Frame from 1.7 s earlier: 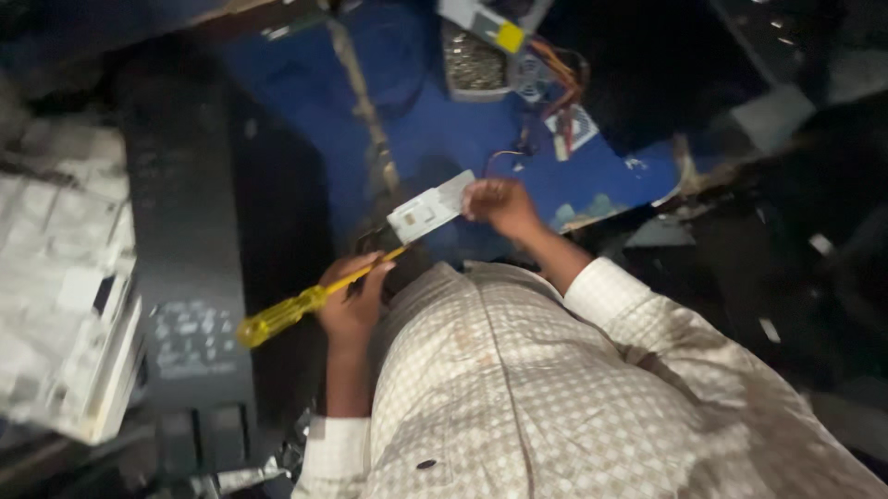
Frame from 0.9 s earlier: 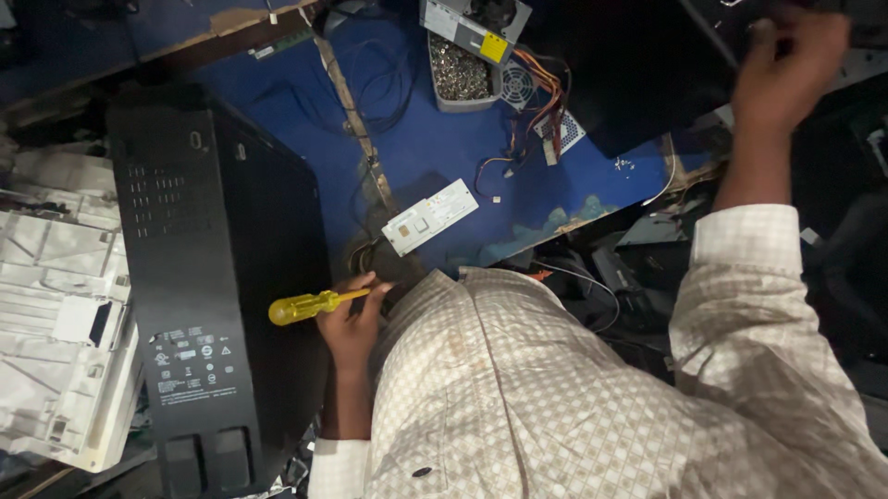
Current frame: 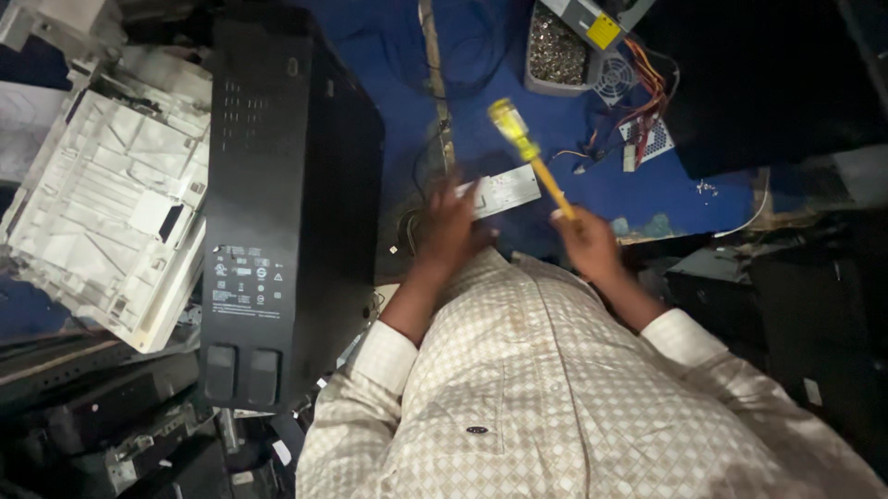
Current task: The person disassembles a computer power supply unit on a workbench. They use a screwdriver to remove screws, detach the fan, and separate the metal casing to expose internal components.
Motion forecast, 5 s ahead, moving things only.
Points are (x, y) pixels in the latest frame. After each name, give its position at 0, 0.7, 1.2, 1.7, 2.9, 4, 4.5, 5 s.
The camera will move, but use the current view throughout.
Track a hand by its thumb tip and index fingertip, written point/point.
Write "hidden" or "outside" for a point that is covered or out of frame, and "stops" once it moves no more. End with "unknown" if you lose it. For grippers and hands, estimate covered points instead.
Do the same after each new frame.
silver power supply unit: (497, 194) (485, 226) (497, 225) (511, 185) (524, 203) stops
yellow screwdriver: (531, 157) (564, 160) (557, 144) stops
left hand: (499, 235)/(480, 181) (447, 255)/(459, 227) (444, 263)/(461, 235) (466, 192)/(422, 136) (502, 203)/(473, 154) (521, 232)/(488, 175) (518, 232)/(487, 174) (514, 240)/(477, 172)
right hand: (555, 216)/(557, 218) (582, 199)/(583, 191) (551, 189)/(551, 157) (526, 203)/(500, 143) (533, 218)/(497, 185) (536, 228)/(502, 185) (540, 229)/(505, 184) (534, 228)/(508, 176)

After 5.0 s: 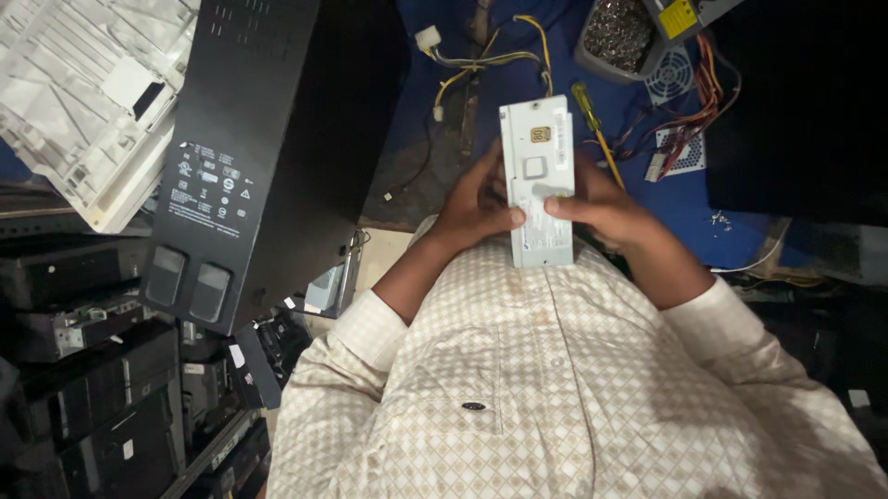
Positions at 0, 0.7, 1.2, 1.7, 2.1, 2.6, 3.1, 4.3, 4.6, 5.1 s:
silver power supply unit: (538, 182) (553, 201) (549, 210) (555, 206) (561, 206) (563, 209) (564, 201) (562, 207) (566, 208) (550, 195)
left hand: (520, 219)/(504, 137) (533, 238)/(513, 141) (525, 247)/(499, 156) (527, 243)/(501, 157) (534, 254)/(506, 150) (536, 255)/(511, 149) (537, 243)/(506, 157) (532, 230)/(521, 141) (534, 231)/(526, 143) (515, 216)/(521, 147)
right hand: (545, 213)/(535, 151) (551, 227)/(528, 165) (560, 235)/(526, 184) (570, 231)/(532, 190) (560, 229)/(549, 160) (567, 232)/(543, 175) (573, 217)/(546, 176) (570, 194)/(558, 167) (582, 195)/(566, 168) (558, 196)/(561, 147)

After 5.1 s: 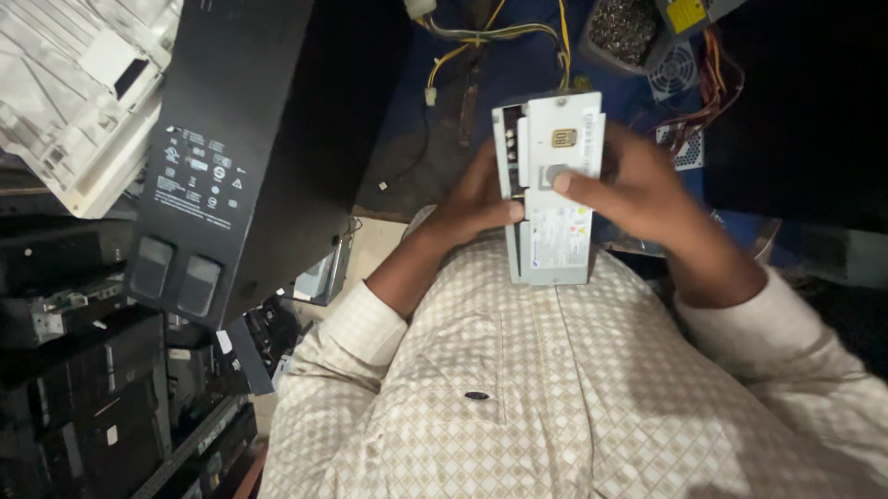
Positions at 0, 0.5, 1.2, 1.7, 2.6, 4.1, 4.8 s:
silver power supply unit: (549, 187) (486, 167) (465, 183) (460, 179) (480, 173) (503, 161) (520, 159)
yellow screwdriver: (583, 83) (583, 83) (583, 83) (583, 83) (583, 83) (583, 83) (644, 112)
left hand: (513, 208)/(521, 136) (441, 111)/(529, 105) (446, 146)/(520, 162) (438, 146)/(511, 156) (473, 139)/(529, 164) (485, 173)/(470, 166) (500, 191)/(504, 133)
right hand: (558, 189)/(562, 138) (530, 196)/(554, 101) (552, 138)/(546, 113) (545, 137)/(552, 120) (540, 148)/(519, 120) (533, 158)/(525, 156) (624, 145)/(640, 134)

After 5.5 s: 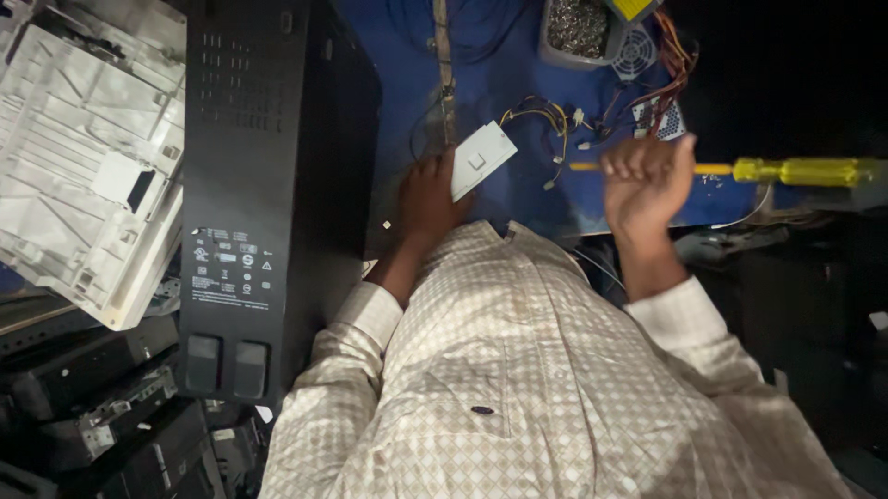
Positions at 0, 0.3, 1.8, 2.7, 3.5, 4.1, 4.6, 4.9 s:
silver power supply unit: (475, 165) (479, 162) (466, 166) (484, 158) (450, 160) hidden hidden hidden
yellow screwdriver: (728, 169) (629, 108) (552, 86) (504, 119) (497, 96) (499, 97) (498, 96) (490, 100)
left hand: (470, 196)/(451, 148) (478, 191)/(455, 145) (532, 134)/(547, 109) (514, 168)/(499, 131) (561, 115)/(554, 98) (550, 106)/(550, 88) (553, 105)/(537, 98) (551, 108)/(538, 95)
right hand: (688, 143)/(651, 178) (597, 91)/(586, 126) (628, 92)/(665, 37) (582, 97)/(623, 111) (595, 106)/(557, 57) (572, 90)/(550, 55) (564, 102)/(553, 30) (559, 99)/(544, 45)

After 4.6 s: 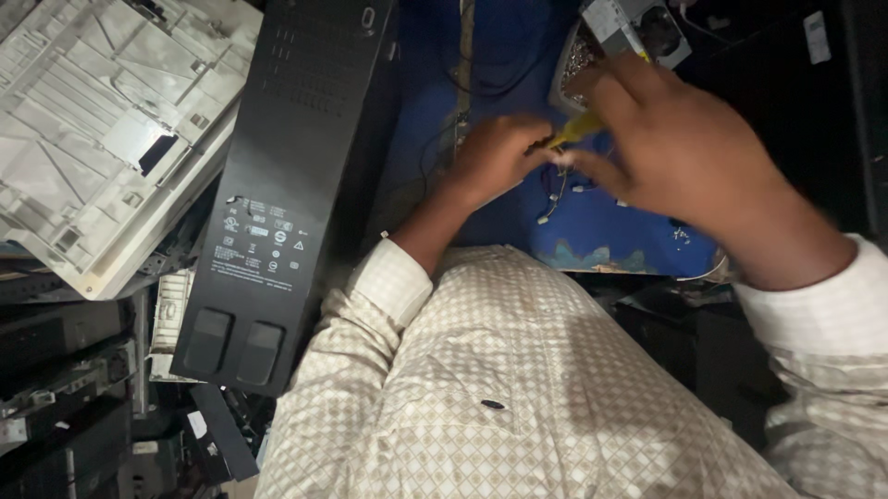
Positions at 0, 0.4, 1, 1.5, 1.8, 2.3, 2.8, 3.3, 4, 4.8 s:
silver power supply unit: hidden hidden hidden (452, 188) (449, 188) (449, 188) (501, 183) (501, 183) (501, 183) (490, 164)
yellow screwdriver: (573, 132) (565, 134) (568, 132) (565, 139) (563, 130) (536, 145) (433, 185) (385, 231) (327, 226) (414, 206)
left hand: (559, 154)/(545, 145) (557, 156)/(546, 143) (543, 156)/(546, 147) (543, 159)/(539, 148) (528, 159)/(526, 150) (517, 163)/(511, 159) (496, 186)/(497, 182) (464, 220)/(467, 212) (399, 222)/(395, 215) (414, 218)/(416, 200)
right hand: (587, 151)/(587, 89) (583, 148)/(579, 99) (581, 140)/(561, 99) (564, 153)/(563, 102) (560, 147)/(556, 96) (559, 164)/(556, 86) (514, 177)/(494, 190) (595, 184)/(592, 179) (838, 191)/(856, 184) (429, 220)/(403, 185)

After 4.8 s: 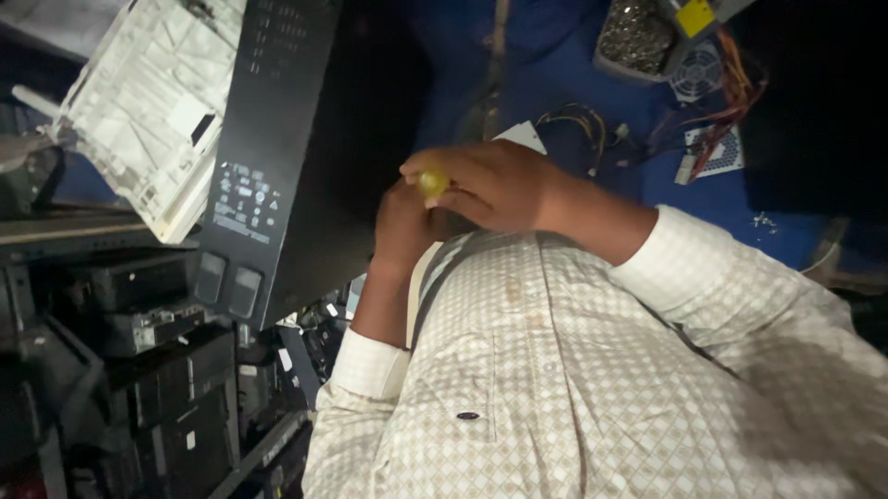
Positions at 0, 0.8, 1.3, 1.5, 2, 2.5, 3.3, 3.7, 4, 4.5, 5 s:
silver power supply unit: (511, 143) (513, 148) (517, 145) (522, 142) (525, 141) (518, 151) (546, 153) (545, 138) (505, 171) (496, 178) (488, 186)
yellow screwdriver: (433, 186) (428, 192) (436, 197) (441, 191) (446, 187) (456, 197) (480, 165) (445, 182) (462, 159) hidden hidden
left hand: (444, 198)/(447, 180) (444, 200)/(442, 187) (450, 200)/(448, 186) (455, 197)/(451, 185) (459, 194)/(454, 185) (462, 190)/(454, 179) (512, 211)/(492, 179) (511, 208)/(501, 170) (488, 175)/(490, 157) (485, 175)/(488, 172) (490, 174)/(482, 160)
right hand: (433, 200)/(407, 165) (427, 203)/(405, 171) (442, 206)/(412, 178) (442, 199)/(416, 172) (444, 203)/(416, 170) (432, 218)/(415, 181) (489, 177)/(469, 168) (450, 191)/(491, 180) (455, 182)/(465, 148) (466, 209)/(426, 196) (452, 227)/(442, 166)

